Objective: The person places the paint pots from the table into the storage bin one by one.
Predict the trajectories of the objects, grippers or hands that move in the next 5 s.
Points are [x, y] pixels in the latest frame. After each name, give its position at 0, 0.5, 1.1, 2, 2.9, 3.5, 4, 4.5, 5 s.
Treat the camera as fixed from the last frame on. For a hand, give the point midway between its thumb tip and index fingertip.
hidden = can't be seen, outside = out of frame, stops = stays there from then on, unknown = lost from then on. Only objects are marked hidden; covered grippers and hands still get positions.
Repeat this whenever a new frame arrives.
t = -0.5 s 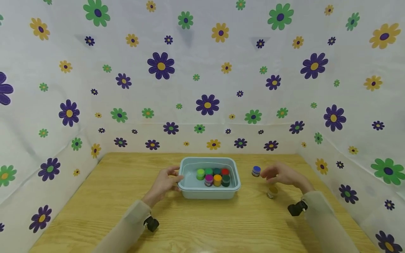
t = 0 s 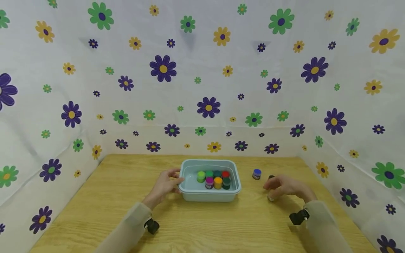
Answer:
yellow paint pot: [272, 195] [271, 195] [262, 192] [250, 176] [227, 173] [211, 175] [202, 178] [201, 182] [201, 183]
right hand: [265, 190] [266, 194] [258, 190] [247, 174] [225, 171] [209, 172] [201, 176] [200, 179] [199, 180]

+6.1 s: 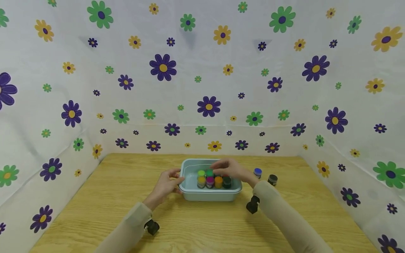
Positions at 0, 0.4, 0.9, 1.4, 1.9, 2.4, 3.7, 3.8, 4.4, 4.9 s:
black paint pot: [272, 180] [272, 180] [272, 180] [272, 180] [272, 180] [272, 180] [269, 176] [268, 175] [253, 172] [244, 169]
right hand: [213, 168] [223, 165] [232, 162] [244, 162] [255, 167] [263, 171] [266, 172] [264, 172] [250, 170] [240, 163]

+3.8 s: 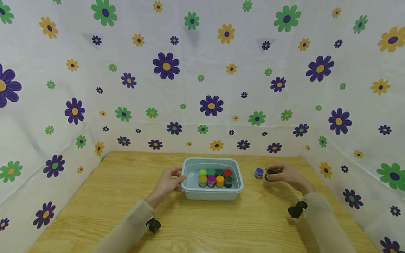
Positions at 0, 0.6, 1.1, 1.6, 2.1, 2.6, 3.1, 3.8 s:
black paint pot: [270, 175] [255, 172] [246, 168] [230, 166] [217, 167] [207, 168] [200, 168] [194, 168]
right hand: [266, 172] [252, 169] [242, 163] [226, 162] [212, 166] [203, 167] [197, 166] [191, 166]

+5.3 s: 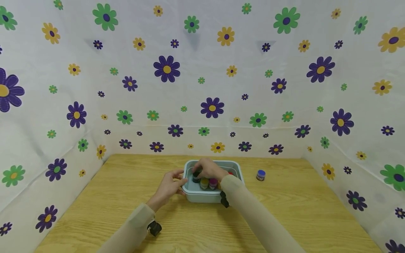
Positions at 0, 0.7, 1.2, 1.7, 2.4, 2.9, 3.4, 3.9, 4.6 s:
right hand: [196, 173] [202, 169] [206, 165] [220, 162] [236, 161] [243, 164] [253, 168] [257, 171] [251, 166]

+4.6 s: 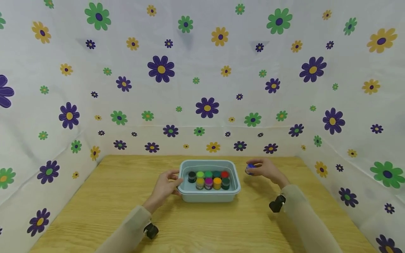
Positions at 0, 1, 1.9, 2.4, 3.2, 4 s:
blue paint pot: [249, 169] [225, 168] [205, 180] [196, 182] [192, 183] [192, 183]
right hand: [246, 165] [222, 166] [201, 177] [193, 180] stops

